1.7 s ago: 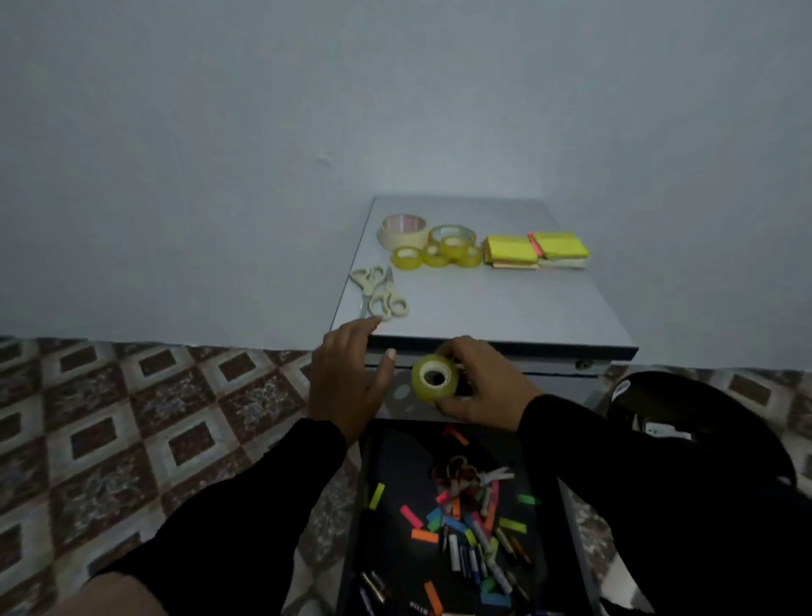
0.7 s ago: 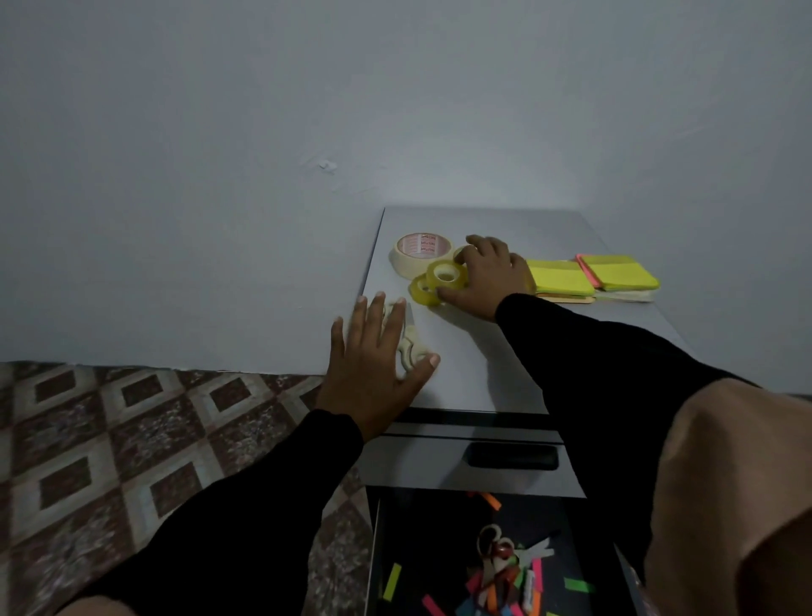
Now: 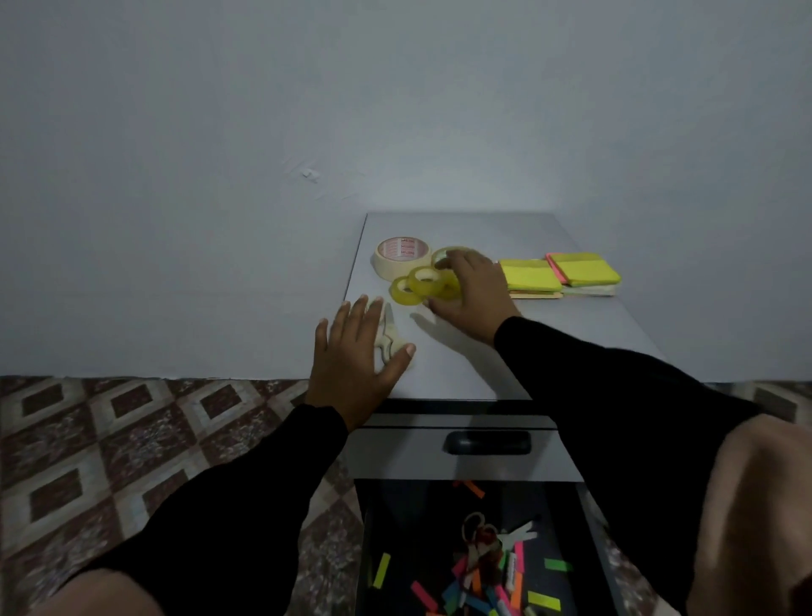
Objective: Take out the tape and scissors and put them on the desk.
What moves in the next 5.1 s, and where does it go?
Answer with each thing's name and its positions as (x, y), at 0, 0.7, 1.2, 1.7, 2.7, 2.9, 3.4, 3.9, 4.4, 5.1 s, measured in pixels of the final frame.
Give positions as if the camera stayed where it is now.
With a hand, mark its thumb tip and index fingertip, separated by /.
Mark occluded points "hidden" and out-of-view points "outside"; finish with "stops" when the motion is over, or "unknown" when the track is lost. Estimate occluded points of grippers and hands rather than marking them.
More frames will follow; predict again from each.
red-handled scissors: (492, 545) (492, 545) (492, 545) (492, 545) (526, 547) (523, 547) (519, 561) (506, 604) (473, 513) (424, 337)
cream-handled scissors: (476, 539) (476, 539) (476, 539) (476, 539) (476, 544) (472, 545) (464, 570) (427, 576) (370, 477) (330, 370)
left hand: (409, 345)/(379, 305) (468, 595)/(430, 509) (470, 603)/(440, 530) (454, 594)/(425, 530) (464, 583)/(471, 557) (449, 583)/(459, 563) (441, 610)/(442, 601) outside (359, 580)/(353, 551) (325, 440)/(322, 418)
right hand: (421, 299)/(439, 267) (521, 574)/(514, 508) (511, 597)/(508, 543) (523, 561)/(503, 519) (533, 580)/(538, 579) (532, 578)/(535, 570) (528, 595)/(527, 577) outside/(517, 611) (498, 557)/(487, 518) (432, 356)/(438, 345)

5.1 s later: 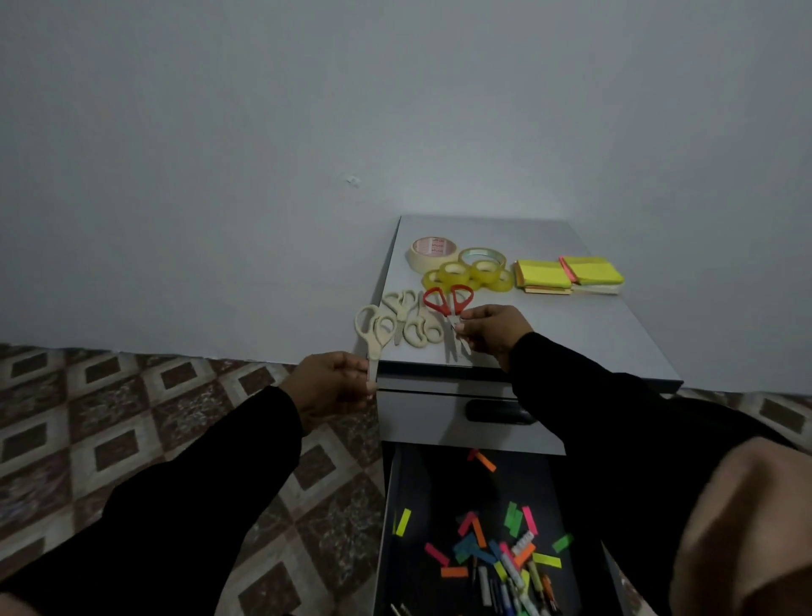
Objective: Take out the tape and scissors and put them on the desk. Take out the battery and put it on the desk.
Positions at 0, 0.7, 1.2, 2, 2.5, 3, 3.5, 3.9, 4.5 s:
cream-handled scissors: (374, 339) (394, 324) (414, 309) (417, 311) (413, 308) (413, 308) hidden hidden hidden
left hand: (374, 387)/(371, 371) (397, 364)/(392, 350) (415, 338)/(412, 327) (420, 336)/(419, 323) (459, 512)/(456, 473) (463, 588)/(456, 536) (470, 610)/(471, 543) (483, 613)/(489, 553) (479, 598)/(486, 551)
right hand: (458, 331)/(463, 322) (455, 342)/(453, 333) (471, 344)/(471, 331) (480, 349)/(478, 332) (541, 490)/(534, 455) (550, 589)/(537, 557) (536, 602)/(526, 570) (523, 607)/(519, 568) (516, 560)/(512, 540)

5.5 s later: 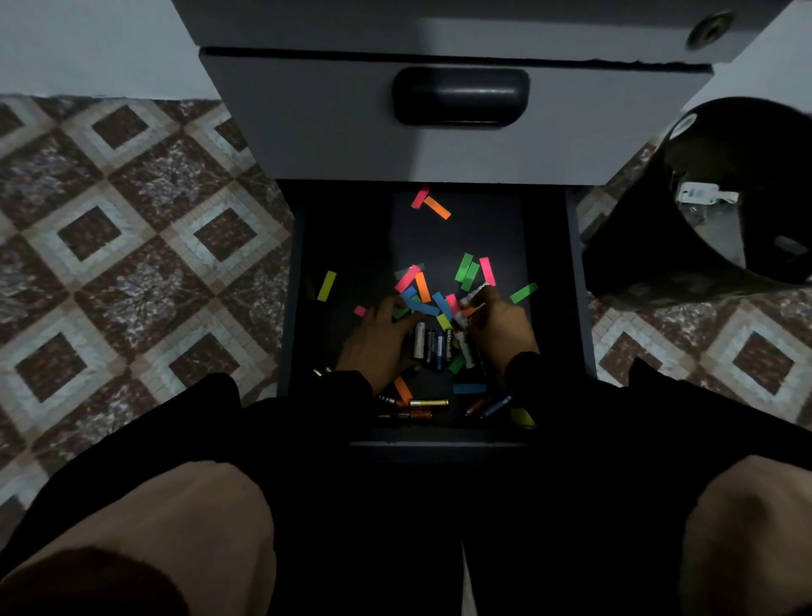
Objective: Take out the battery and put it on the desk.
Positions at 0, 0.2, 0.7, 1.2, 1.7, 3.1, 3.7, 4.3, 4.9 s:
pair of white batteries: (420, 340) (420, 340) (402, 330) (410, 333) (411, 335) (397, 330) stops
pair of white batteries: (463, 343) (462, 343) (462, 347) (462, 352) (462, 352) (446, 351) (439, 354) stops
left hand: (416, 360)/(422, 306) (415, 354)/(421, 308) (398, 343)/(398, 294) (415, 351)/(417, 294) (416, 347)/(419, 297) (401, 343)/(404, 294) (398, 353)/(402, 305) stops
right hand: (462, 311)/(467, 300) (465, 315)/(469, 297) (430, 324)/(431, 309) (485, 303)/(466, 282) (483, 291)/(480, 284) (459, 368)/(451, 310) (445, 362)/(434, 316) (436, 372)/(423, 324) (438, 362)/(421, 317)

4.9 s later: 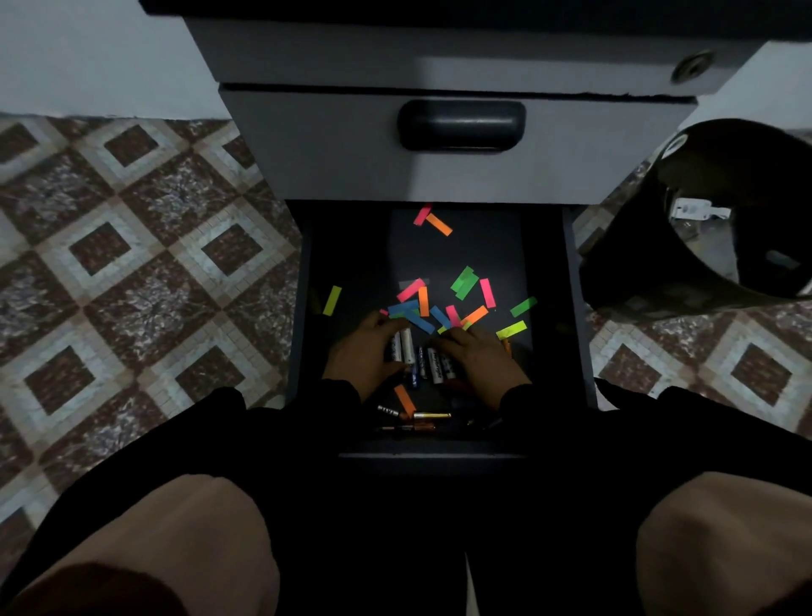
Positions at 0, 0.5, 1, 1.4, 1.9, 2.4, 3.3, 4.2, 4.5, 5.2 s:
pair of white batteries: (402, 347) (409, 276) (418, 22) outside outside outside outside outside hidden hidden
pair of white batteries: (440, 365) (479, 291) (557, 8) outside outside outside outside outside hidden hidden
left hand: (405, 362)/(408, 316) (418, 305)/(418, 234) (445, 85)/outside outside outside outside outside (408, 378)/(387, 306) (371, 372)/(365, 309) (388, 374)/(387, 314)
right hand: (440, 375)/(424, 331) (475, 315)/(455, 248) (542, 70)/outside outside outside outside outside (529, 359)/(513, 309) (505, 369)/(488, 327) (476, 364)/(466, 336)

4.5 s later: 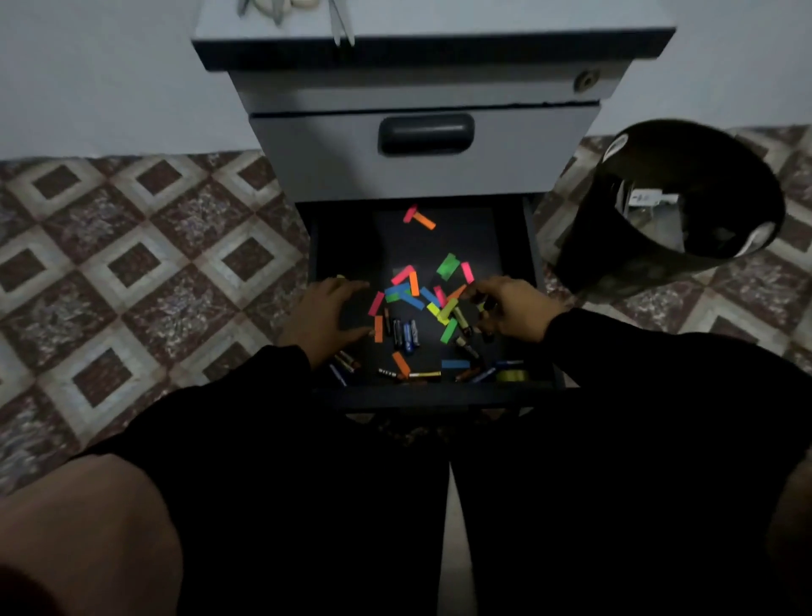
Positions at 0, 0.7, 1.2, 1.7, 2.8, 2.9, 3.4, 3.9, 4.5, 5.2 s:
pair of black and gold batteries: (462, 321) (461, 324) (454, 322) (436, 317) (422, 322) (422, 322) (393, 293) (354, 293) (360, 300) (361, 303)
left hand: (370, 332)/(363, 283) (386, 341)/(383, 293) (397, 341)/(395, 293) (418, 328)/(424, 288) (427, 331)/(424, 299) (426, 332)/(424, 299) (394, 308)/(391, 270) (355, 310)/(350, 269) (361, 316)/(357, 274) (364, 319)/(359, 280)
right hand: (479, 323)/(463, 293) (460, 331)/(451, 309) (449, 328)/(454, 305) (450, 312)/(447, 293) (445, 324)/(435, 303) (444, 325)/(433, 303) (430, 353)/(426, 337) (422, 370)/(415, 339) (430, 347)/(426, 338) (411, 342)/(419, 314)

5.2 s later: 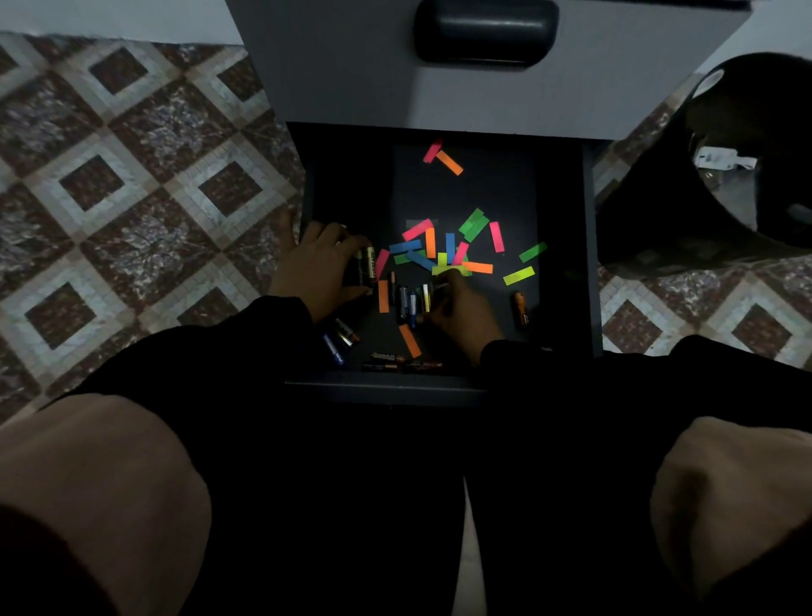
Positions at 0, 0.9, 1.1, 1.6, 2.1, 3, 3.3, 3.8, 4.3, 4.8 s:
pair of black and gold batteries: (365, 264) (369, 265) (369, 266) (388, 221) outside outside outside outside outside outside
blue and dark battery pair: (416, 305) (408, 310) (408, 310) (434, 261) outside outside outside outside hidden hidden
left hand: (368, 284)/(365, 234) (370, 285)/(368, 235) (370, 283)/(368, 235) (394, 247)/(388, 183) (434, 37)/outside outside outside outside outside outside
right hand: (422, 316)/(434, 281) (407, 321)/(404, 276) (407, 320)/(403, 278) (429, 280)/(424, 223) (558, 34)/outside outside outside outside outside outside

